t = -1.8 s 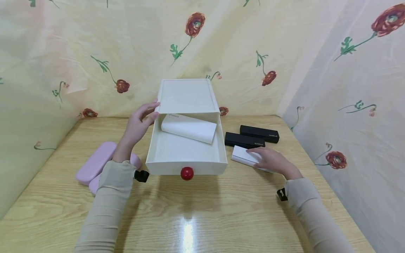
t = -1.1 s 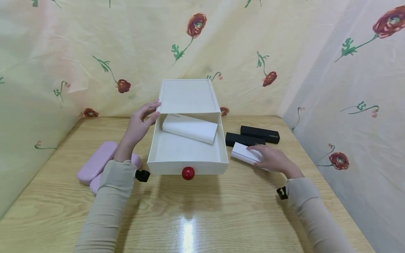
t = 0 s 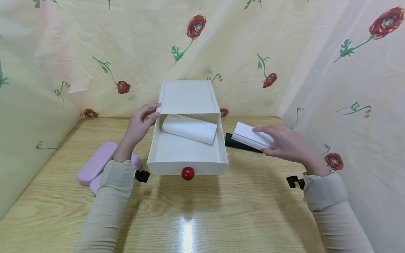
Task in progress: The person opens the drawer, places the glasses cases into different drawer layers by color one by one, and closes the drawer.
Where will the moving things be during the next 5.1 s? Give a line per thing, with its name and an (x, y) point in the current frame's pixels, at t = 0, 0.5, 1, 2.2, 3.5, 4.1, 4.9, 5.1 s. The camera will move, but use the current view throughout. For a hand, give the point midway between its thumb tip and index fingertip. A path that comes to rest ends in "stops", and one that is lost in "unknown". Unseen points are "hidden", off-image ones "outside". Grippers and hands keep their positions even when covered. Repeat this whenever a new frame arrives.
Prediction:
white rectangular glasses case: (257, 139) (256, 134) (243, 129) (185, 135) (183, 147) stops
right hand: (265, 140) (265, 136) (252, 133) (196, 138) (192, 149) stops

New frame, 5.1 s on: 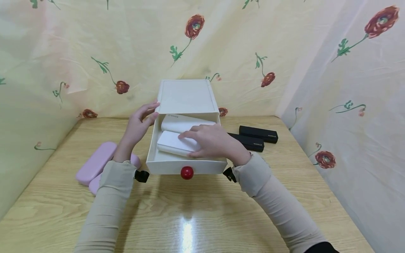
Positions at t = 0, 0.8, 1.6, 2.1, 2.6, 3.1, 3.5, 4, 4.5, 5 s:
right hand: (191, 147) (190, 149) (191, 149) (193, 146) (195, 144) (198, 142) (201, 143) (199, 150) (198, 161) (197, 171)

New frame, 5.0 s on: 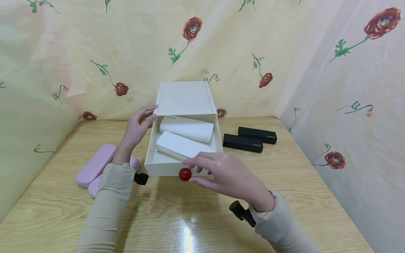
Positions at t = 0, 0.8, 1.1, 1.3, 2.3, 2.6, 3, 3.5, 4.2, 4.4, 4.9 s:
white drawer with red knob: (185, 169) (185, 169) (184, 168) (184, 168) (185, 158) (185, 155) (185, 150) (186, 147) (186, 139) (185, 137) (185, 133)
right hand: (194, 174) (195, 179) (192, 177) (191, 177) (193, 166) (193, 162) (193, 159) (193, 154) (192, 145) (192, 143) (191, 139)

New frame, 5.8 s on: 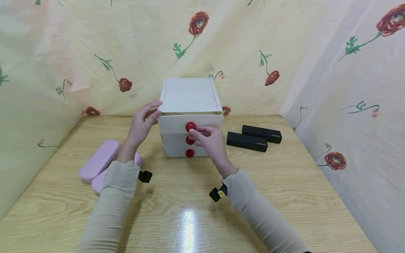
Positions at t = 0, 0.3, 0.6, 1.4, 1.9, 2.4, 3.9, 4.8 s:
right hand: (197, 129) (197, 128) (197, 127) (198, 126) (198, 126) (201, 129) (203, 141) (224, 138)

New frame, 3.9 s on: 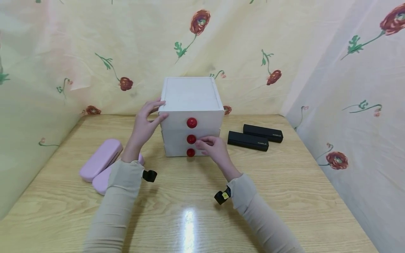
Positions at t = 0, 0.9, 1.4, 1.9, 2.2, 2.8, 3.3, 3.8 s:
left hand: (173, 108) (173, 108) (172, 107) (170, 106) (168, 108) (160, 113) (160, 123) (176, 137)
right hand: (204, 141) (225, 139) (234, 126) (232, 114) (229, 111) (224, 110) stops

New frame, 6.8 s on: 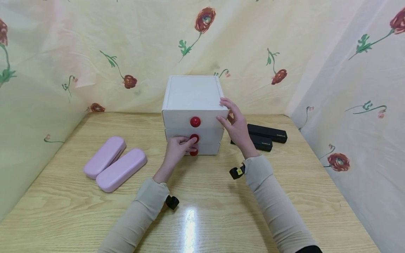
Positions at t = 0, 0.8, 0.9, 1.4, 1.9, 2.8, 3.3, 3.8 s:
white drawer with red knob: (194, 136) (194, 141) (194, 141) (195, 146) stops
left hand: (203, 140) (202, 145) (203, 146) (203, 151) (203, 154) (202, 153) stops

